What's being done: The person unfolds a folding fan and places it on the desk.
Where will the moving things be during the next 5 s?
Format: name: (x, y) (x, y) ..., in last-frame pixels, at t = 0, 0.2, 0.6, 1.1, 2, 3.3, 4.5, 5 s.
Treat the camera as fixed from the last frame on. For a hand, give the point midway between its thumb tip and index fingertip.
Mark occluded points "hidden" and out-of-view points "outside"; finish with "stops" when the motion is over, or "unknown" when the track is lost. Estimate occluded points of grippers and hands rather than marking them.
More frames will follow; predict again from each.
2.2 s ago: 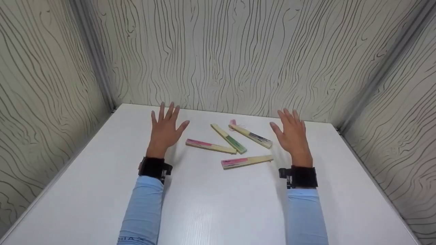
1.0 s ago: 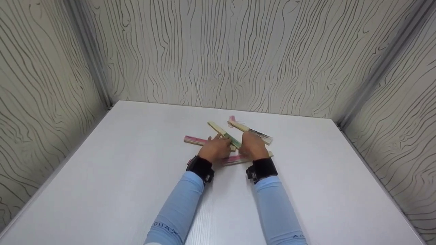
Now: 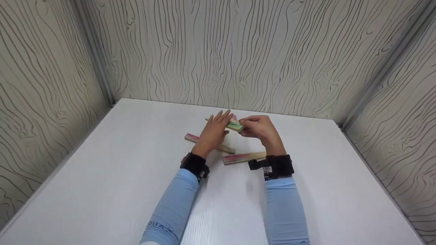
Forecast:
green folding fan: (228, 124) (227, 121) (230, 121) (232, 125) (232, 118) (233, 115) (232, 111) (232, 110)
left hand: (235, 129) (232, 124) (235, 132) (244, 137) (239, 130) (235, 128) (230, 126) (229, 125)
right hand: (245, 128) (248, 124) (251, 117) (244, 124) (238, 126) (241, 128) (244, 126) (245, 125)

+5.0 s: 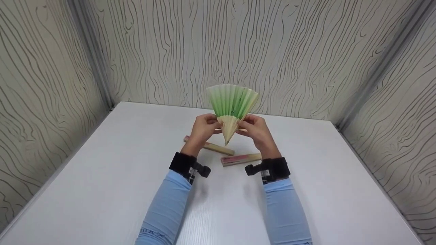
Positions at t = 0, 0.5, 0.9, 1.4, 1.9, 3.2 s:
green folding fan: (230, 112) (229, 108) (228, 104) (227, 96) (226, 93) (219, 91)
left hand: (227, 127) (224, 125) (221, 122) (217, 118) (211, 116) (215, 112)
right hand: (243, 126) (244, 125) (246, 123) (249, 119) (252, 117) (242, 119)

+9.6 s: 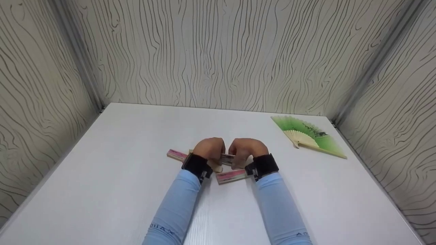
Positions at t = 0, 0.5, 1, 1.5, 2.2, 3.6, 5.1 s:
white floral folding fan with tassel: (223, 159) (223, 127) (220, 113) (225, 113) (227, 108) (228, 101) (213, 85)
pink folding fan: (183, 157) (200, 163) stops
left hand: (224, 165) (233, 137) (233, 117) (233, 122) (232, 119) (220, 115) (198, 112)
right hand: (240, 170) (241, 119) (227, 129) (232, 126) (233, 120) (244, 119) (259, 114)

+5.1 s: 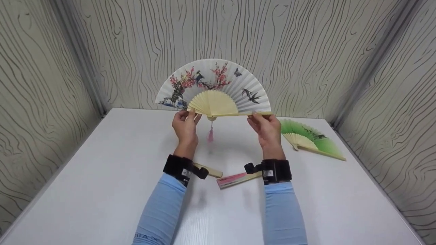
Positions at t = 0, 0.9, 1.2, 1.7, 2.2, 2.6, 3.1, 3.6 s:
white floral folding fan with tassel: (213, 89) (252, 126) (252, 130) (257, 134) stops
left hand: (198, 116) (234, 127) (234, 133) (247, 139) (252, 142) (251, 139) (253, 140) (253, 142)
right hand: (259, 118) (284, 167) (285, 170) (289, 170) (292, 170) (293, 171) (295, 172) (295, 174)

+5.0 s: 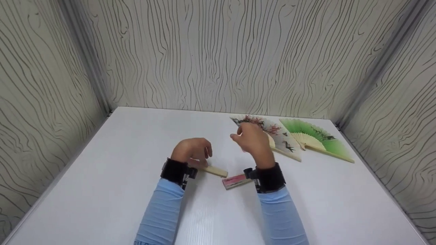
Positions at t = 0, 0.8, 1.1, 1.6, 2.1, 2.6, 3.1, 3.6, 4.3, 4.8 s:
pink folding fan: (202, 166) (205, 160) (209, 150) (231, 116) (228, 115) (231, 117) (232, 112) stops
left hand: (213, 168) (208, 166) (216, 159) (221, 113) (236, 127) (234, 128) (235, 125) (234, 125) stops
right hand: (240, 142) (221, 171) (226, 162) (239, 133) (231, 135) (237, 132) (236, 127) stops

